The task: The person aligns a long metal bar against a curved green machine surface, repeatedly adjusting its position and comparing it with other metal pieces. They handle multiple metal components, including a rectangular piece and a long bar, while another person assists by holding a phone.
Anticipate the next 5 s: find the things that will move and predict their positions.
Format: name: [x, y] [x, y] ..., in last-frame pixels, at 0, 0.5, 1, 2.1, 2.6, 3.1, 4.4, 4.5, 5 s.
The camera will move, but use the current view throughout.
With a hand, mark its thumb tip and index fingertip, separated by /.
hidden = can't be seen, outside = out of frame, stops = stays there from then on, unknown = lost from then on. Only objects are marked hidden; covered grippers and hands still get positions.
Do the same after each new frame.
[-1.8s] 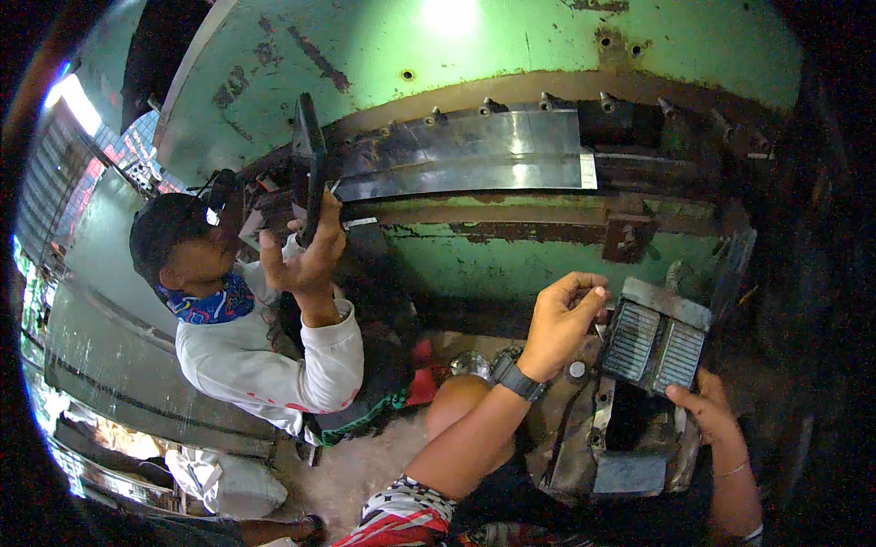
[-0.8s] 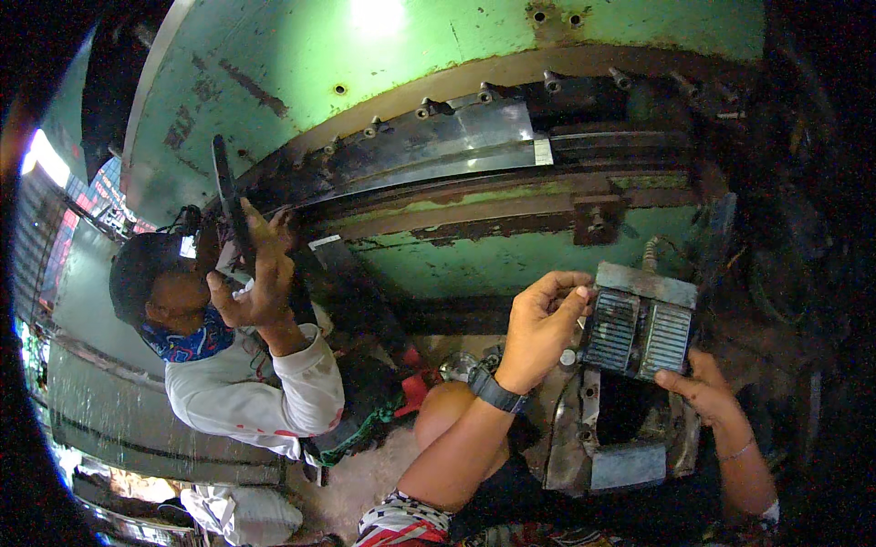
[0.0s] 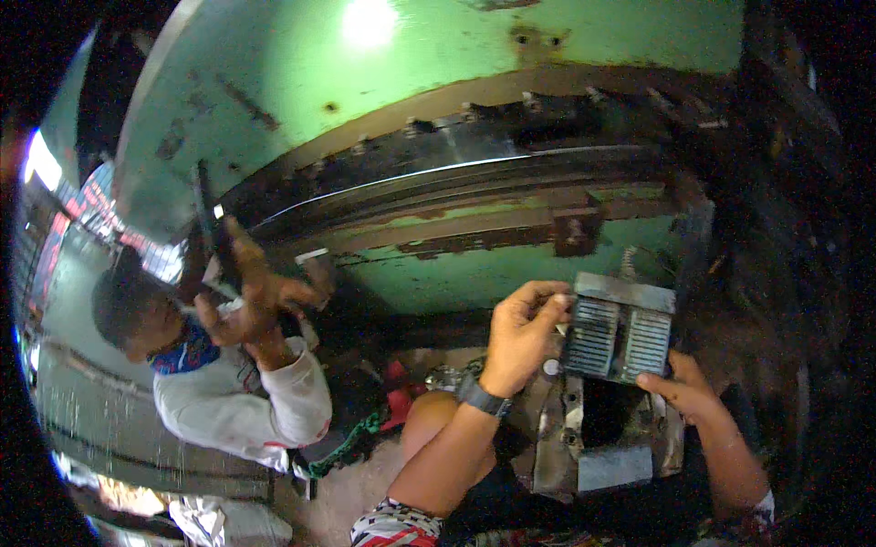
left hand: [563, 298]/[565, 290] [575, 287]/[575, 280] [566, 286]/[563, 278] [572, 289]/[571, 280] [571, 290]/[570, 279] [572, 291]/[572, 282] [592, 360]/[567, 339] [598, 356]/[572, 332] [596, 355]/[566, 328]
right hand: [642, 381]/[647, 363] [649, 370]/[661, 345] [658, 359]/[656, 349] [654, 366]/[659, 348] [653, 371]/[665, 336] [651, 373]/[662, 335] [637, 381]/[642, 361] [641, 378]/[650, 359] [642, 379]/[651, 357]

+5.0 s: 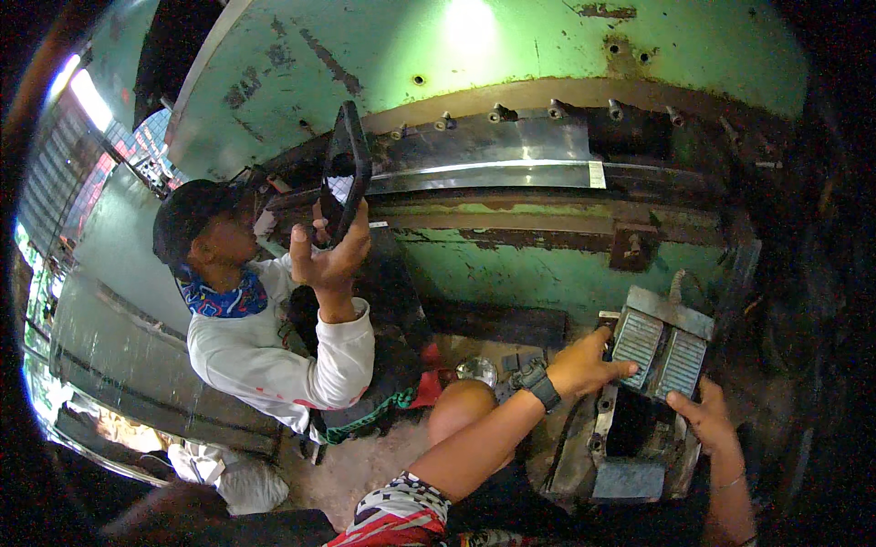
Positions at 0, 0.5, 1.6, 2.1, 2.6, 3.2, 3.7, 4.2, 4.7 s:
long shiny sheet-metal strip: [474, 174] [474, 174] [474, 174] [474, 174] [474, 174] [474, 182] [510, 208] [544, 212] [547, 214]
left hand: [632, 369]/[607, 338] [630, 373]/[602, 339] [634, 359]/[598, 355] [625, 352]/[587, 355] [615, 321]/[586, 325] [538, 185]/[546, 195] [592, 225]/[588, 216] [663, 237]/[659, 240] [669, 244]/[657, 237]

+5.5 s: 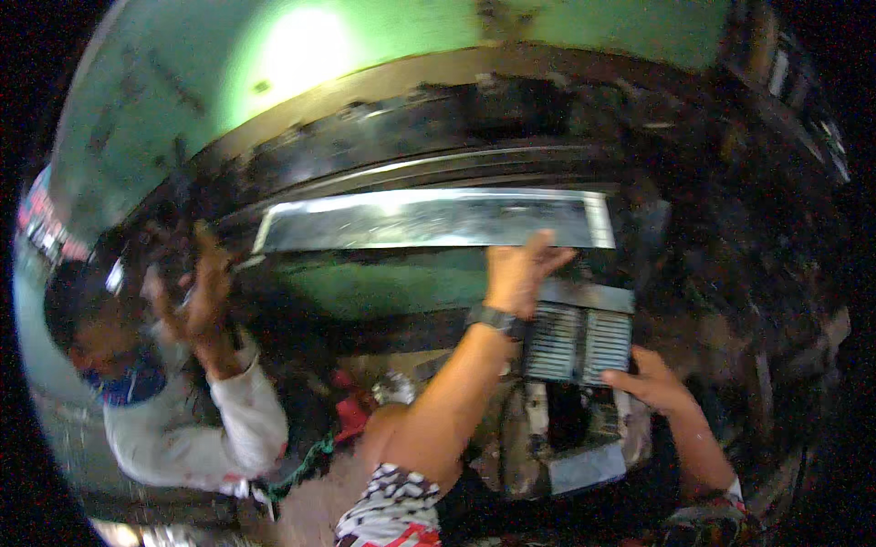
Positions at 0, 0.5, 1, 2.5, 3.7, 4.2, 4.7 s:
long shiny sheet-metal strip: [431, 220] [451, 216] [392, 217] [298, 218] [177, 207] [365, 162] [550, 126]
yellow and black tape measure: hidden hidden hidden hidden hidden [688, 419] [669, 445]
left hand: [553, 237]/[549, 229] [523, 228]/[517, 216] [526, 228]/[522, 229] [324, 236]/[320, 223] [278, 230]/[261, 201] [382, 207]/[377, 202] [486, 217]/[484, 212]
right hand: [607, 377]/[610, 358] [598, 375]/[600, 354] [650, 333]/[655, 322] [804, 358]/[804, 306] [643, 502]/[656, 491] [639, 422]/[664, 376] [706, 214]/[667, 182]

